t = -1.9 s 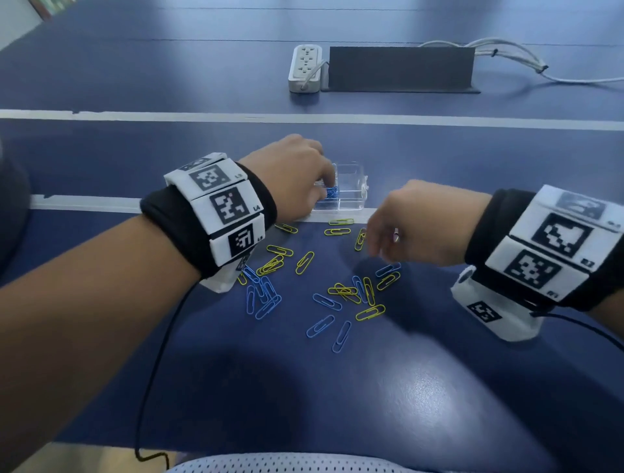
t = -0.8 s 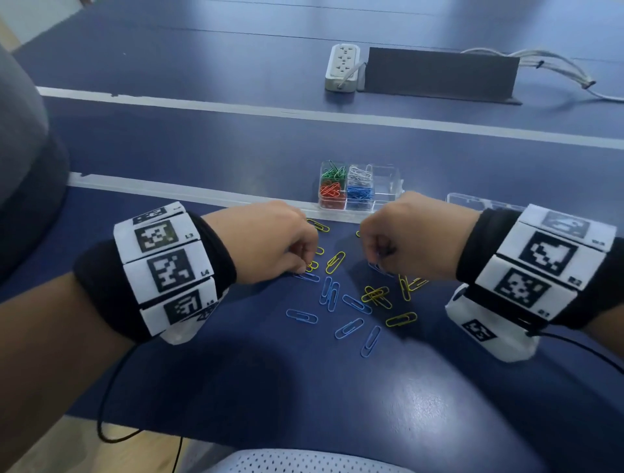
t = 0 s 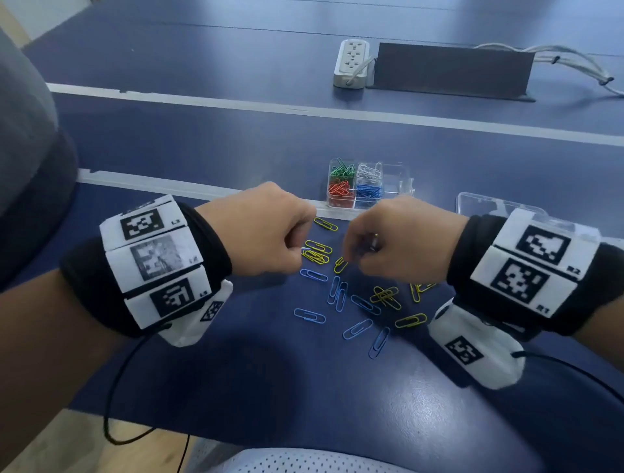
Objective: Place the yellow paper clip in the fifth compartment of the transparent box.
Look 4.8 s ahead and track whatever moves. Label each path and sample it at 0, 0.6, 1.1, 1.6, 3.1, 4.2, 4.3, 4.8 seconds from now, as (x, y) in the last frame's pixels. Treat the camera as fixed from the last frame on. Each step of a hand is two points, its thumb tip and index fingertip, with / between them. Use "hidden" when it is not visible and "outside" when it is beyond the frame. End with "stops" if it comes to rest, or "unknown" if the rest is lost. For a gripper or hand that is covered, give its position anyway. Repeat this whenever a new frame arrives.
bunch of blue paper clips: (338, 293) (337, 295) (350, 270) hidden (397, 155) (398, 174) stops
left hand: (294, 250)/(291, 247) (312, 276)/(313, 259) (309, 272)/(301, 269) (305, 270)/(310, 285) (387, 155)/(395, 148) (408, 148)/(408, 152) (398, 181)/(394, 184) (362, 303)/(339, 292)
right hand: (356, 251)/(335, 257) (330, 297)/(313, 304) (342, 279)/(316, 287) (335, 278)/(328, 289) (401, 147)/(386, 147) (426, 152)/(404, 159) (409, 191)/(393, 197) (365, 317)/(367, 312)

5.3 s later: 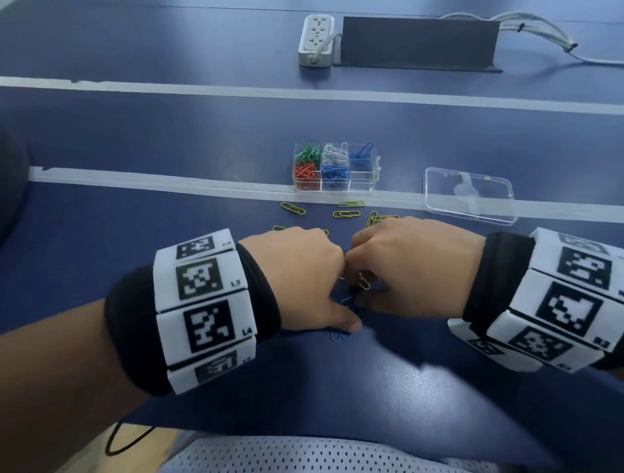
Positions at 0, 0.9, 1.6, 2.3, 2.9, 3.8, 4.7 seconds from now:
blue paper clip: (342, 332) (332, 295) (363, 123) hidden hidden hidden hidden
pair of yellow paper clips: (376, 218) (376, 218) (376, 218) (376, 218) (376, 218) (372, 224) (323, 233)
left hand: (364, 322)/(314, 295) (318, 293)/(332, 292) (354, 134)/(366, 129) (363, 137)/(365, 138) (344, 138)/(342, 147) (309, 220)/(305, 212) (269, 230)/(266, 233)
right hand: (352, 298)/(348, 293) (361, 245)/(368, 246) (376, 129)/(373, 139) (396, 158)/(395, 166) (389, 169)/(386, 177) (380, 210)/(355, 218) (316, 244)/(301, 248)

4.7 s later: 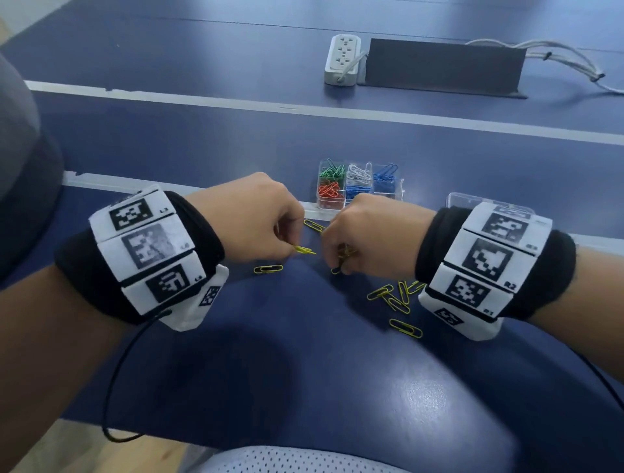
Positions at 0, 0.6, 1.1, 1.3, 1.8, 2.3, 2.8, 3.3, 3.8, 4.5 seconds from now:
bunch of yellow paper clips: (303, 250) (286, 260) (372, 193) (385, 199) stops
yellow paper clip: (339, 263) (383, 174) hidden hidden hidden hidden hidden hidden hidden hidden
yellow paper clip: (268, 269) (268, 269) (268, 269) (268, 269) (268, 269) (268, 269) (281, 269) (294, 269) (307, 270) hidden
left hand: (292, 249)/(290, 252) (275, 263)/(279, 259) (364, 188)/(373, 187) (398, 171)/(401, 170) (360, 175)/(358, 171) (316, 244)/(312, 233) (306, 275)/(312, 258) (306, 271)/(306, 260) (303, 271)/(305, 259) (319, 227)/(322, 233)
right hand: (338, 264)/(323, 267) (389, 170)/(362, 175) (419, 160)/(386, 160) (441, 169)/(406, 168) (401, 201)/(378, 205) (357, 175)/(358, 177) (350, 173)/(352, 174) (358, 163)/(353, 170) (378, 179)/(376, 189) (370, 235)/(347, 232)

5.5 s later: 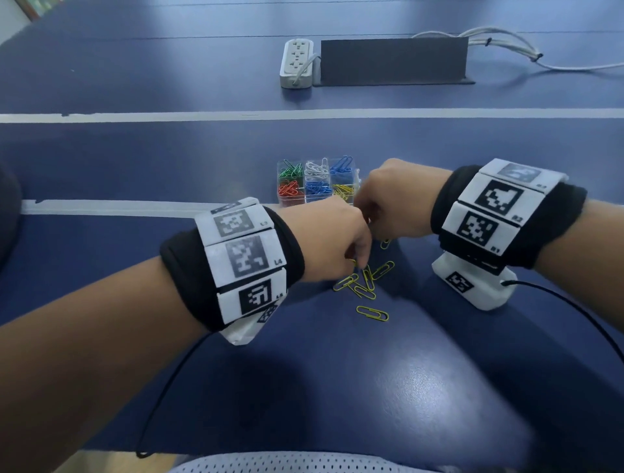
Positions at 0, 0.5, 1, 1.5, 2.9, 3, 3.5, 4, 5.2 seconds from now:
yellow paper clip: (345, 282) (352, 270) (336, 170) hidden hidden hidden hidden hidden hidden
left hand: (358, 260)/(371, 266) (352, 267)/(372, 267) (336, 174)/(351, 171) (351, 158)/(354, 158) (309, 178)/(317, 152) (311, 174)/(316, 154) (349, 231)/(350, 225) (387, 314)/(364, 281) (324, 161)/(323, 173)
right hand: (367, 225)/(364, 231) (389, 244)/(373, 248) (365, 176)/(348, 177) (361, 143)/(344, 124) (324, 170)/(348, 163) (332, 165)/(356, 158) (353, 171)/(350, 176) (372, 270)/(365, 268) (363, 158)/(345, 164)

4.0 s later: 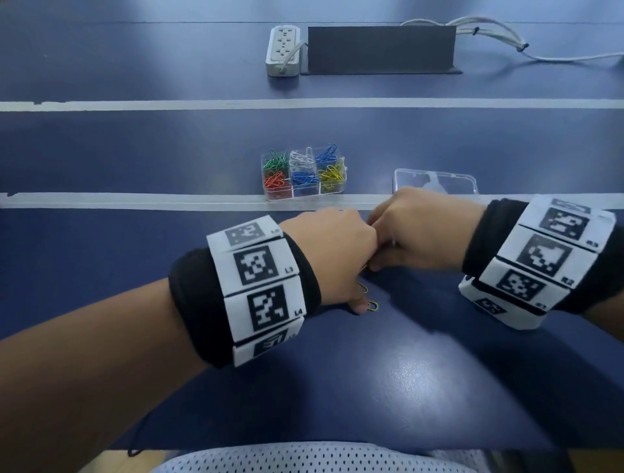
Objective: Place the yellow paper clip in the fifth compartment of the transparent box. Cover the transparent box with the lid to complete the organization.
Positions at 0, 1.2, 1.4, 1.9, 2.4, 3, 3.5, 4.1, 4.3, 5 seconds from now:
transparent plastic lid: (436, 183) (436, 183) (436, 183) (436, 183) (447, 173) (438, 183) (374, 127) (276, 146) (276, 150) (279, 151)
left hand: (377, 304)/(353, 271) (312, 150)/(311, 163) (321, 161)/(325, 167) (317, 155)/(346, 164) (314, 153)/(349, 153) (325, 157)/(343, 161) (289, 131)/(284, 115) (278, 200)/(268, 147) (282, 201)/(269, 152) (284, 200)/(273, 154)
right hand: (362, 260)/(354, 259) (351, 147)/(334, 154) (369, 152)/(349, 157) (419, 201)/(428, 156) (435, 231)/(429, 171) (434, 230)/(423, 183) (377, 182)/(375, 121) (306, 188)/(302, 142) (307, 189)/(304, 144) (311, 188)/(307, 145)

